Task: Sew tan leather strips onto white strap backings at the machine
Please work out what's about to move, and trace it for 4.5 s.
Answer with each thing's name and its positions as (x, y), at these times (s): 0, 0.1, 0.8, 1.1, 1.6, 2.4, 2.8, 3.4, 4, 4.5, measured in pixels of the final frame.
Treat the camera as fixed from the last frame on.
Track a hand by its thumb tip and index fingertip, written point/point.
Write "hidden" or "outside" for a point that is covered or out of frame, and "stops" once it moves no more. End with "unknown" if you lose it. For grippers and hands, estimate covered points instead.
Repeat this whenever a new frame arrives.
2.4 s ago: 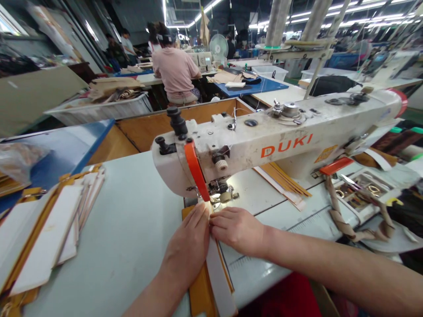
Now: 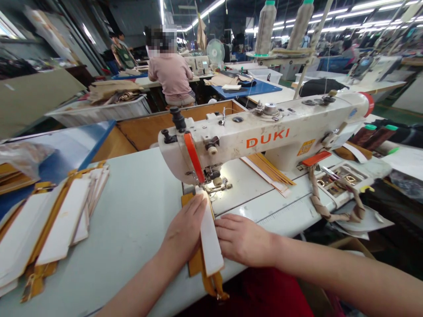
tan leather zipper panel: (197, 247) (197, 247) (195, 276) (198, 268) (198, 265) (195, 279) (199, 274) (200, 255) (200, 251) (196, 228)
white backing strip: (210, 233) (209, 234) (207, 255) (208, 250) (207, 248) (211, 258) (213, 259) (213, 243) (214, 237) (211, 229)
left hand: (199, 219)/(208, 201) (199, 218)/(208, 199) (194, 234)/(207, 212) (196, 234)/(208, 211) (196, 233)/(208, 210) (194, 230)/(207, 214) (196, 231)/(208, 214) (200, 215)/(209, 199) (202, 210)/(209, 199) (212, 245)/(212, 223)
right hand: (216, 251)/(216, 246) (213, 242)/(213, 238) (211, 272)/(211, 263) (209, 276)/(212, 263) (209, 273)/(213, 263) (215, 247)/(210, 238) (210, 233)/(210, 233) (209, 220)/(214, 221) (208, 216)/(214, 218) (223, 234)/(216, 227)

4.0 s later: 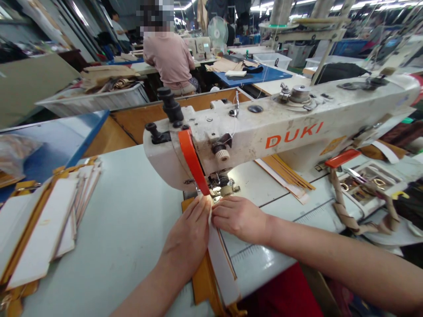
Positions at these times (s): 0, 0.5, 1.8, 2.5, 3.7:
tan leather zipper panel: (204, 269) (199, 242) (201, 246) (199, 246) (194, 223)
white backing strip: (220, 251) (217, 242) (218, 241) (217, 239) (210, 218)
left hand: (206, 219)/(214, 204) (218, 262)/(218, 234) (216, 316)/(233, 293) (215, 316)/(233, 293) (205, 266)/(221, 253)
right hand: (213, 225)/(220, 227) (232, 249)/(223, 240) (247, 290)/(238, 281) (244, 293)/(241, 289) (228, 250)/(234, 252)

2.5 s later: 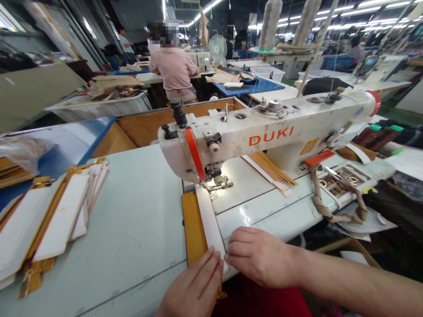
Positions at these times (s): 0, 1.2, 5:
tan leather zipper panel: (196, 231) (192, 212) (151, 270)
white backing strip: (211, 225) (206, 208) (119, 293)
left hand: (208, 285)/(223, 269) (200, 246)/(214, 237) (152, 227)/(153, 220)
right hand: (232, 267)/(230, 266) (220, 234)/(226, 237) (216, 278)/(200, 264)

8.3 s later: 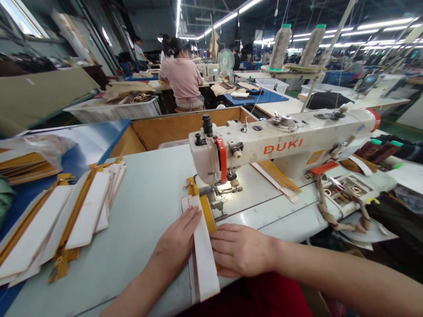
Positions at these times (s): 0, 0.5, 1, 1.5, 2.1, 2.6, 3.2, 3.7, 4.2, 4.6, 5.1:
tan leather zipper panel: (208, 222) (214, 241) (220, 242) (218, 238) (219, 232) (218, 230) (217, 231) (216, 232) (209, 253) (210, 258) (210, 258)
white backing strip: (192, 269) (194, 274) (200, 275) (202, 275) (196, 211) (197, 210) (196, 211) (196, 211) (204, 275) stops
white backing strip: (204, 249) (206, 264) (215, 258) (216, 255) (216, 248) (216, 246) (216, 247) (216, 248) (220, 254) stops
left hand: (194, 231)/(202, 214) (195, 239)/(207, 220) (202, 236)/(216, 218) (204, 236)/(215, 216) (203, 236)/(215, 215) (203, 235)/(218, 213) (204, 237)/(216, 215) (204, 236)/(216, 216) (203, 235)/(217, 218) (204, 231)/(217, 217) (207, 234)/(216, 217)
right hand: (215, 272)/(213, 257) (212, 252)/(207, 238) (223, 270)/(212, 244) (223, 274)/(215, 247) (222, 278)/(215, 250) (220, 282)/(213, 248) (220, 279)/(213, 249) (221, 278)/(212, 247) (224, 254)/(217, 246) (221, 234)/(220, 234) (217, 237)/(218, 238)

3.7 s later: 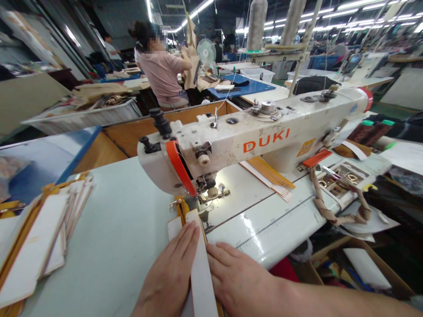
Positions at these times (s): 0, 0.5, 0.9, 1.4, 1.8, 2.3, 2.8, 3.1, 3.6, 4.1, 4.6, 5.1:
tan leather zipper panel: (200, 251) (192, 281) (194, 286) (193, 287) (197, 269) (199, 259) (200, 258) (202, 258) (195, 241) stops
white backing strip: (174, 229) (185, 312) (186, 315) (185, 315) (190, 292) (192, 276) (193, 275) (194, 274) (186, 242) stops
white backing strip: (202, 271) (206, 279) (207, 281) (205, 281) (208, 266) (209, 257) (211, 258) (213, 257) (208, 243) stops
left hand: (186, 258)/(200, 231) (185, 257)/(202, 232) (185, 252)/(202, 230) (190, 255)/(201, 231) (193, 241)/(202, 221) (198, 227)/(204, 211) (198, 222)/(203, 209) (197, 228)/(203, 209) (210, 305)/(222, 287) (207, 313)/(225, 291) (209, 311)/(227, 291) (208, 310)/(224, 290)
right hand: (208, 309)/(197, 270) (208, 280)/(202, 268) (204, 254)/(204, 253) (200, 259)/(203, 258) (203, 245)/(206, 245) (204, 232)/(208, 234) (203, 230)/(208, 232) (207, 233)/(205, 229) (236, 273)/(226, 271) (238, 285)/(229, 279) (239, 285)/(229, 281) (236, 289)/(232, 287)

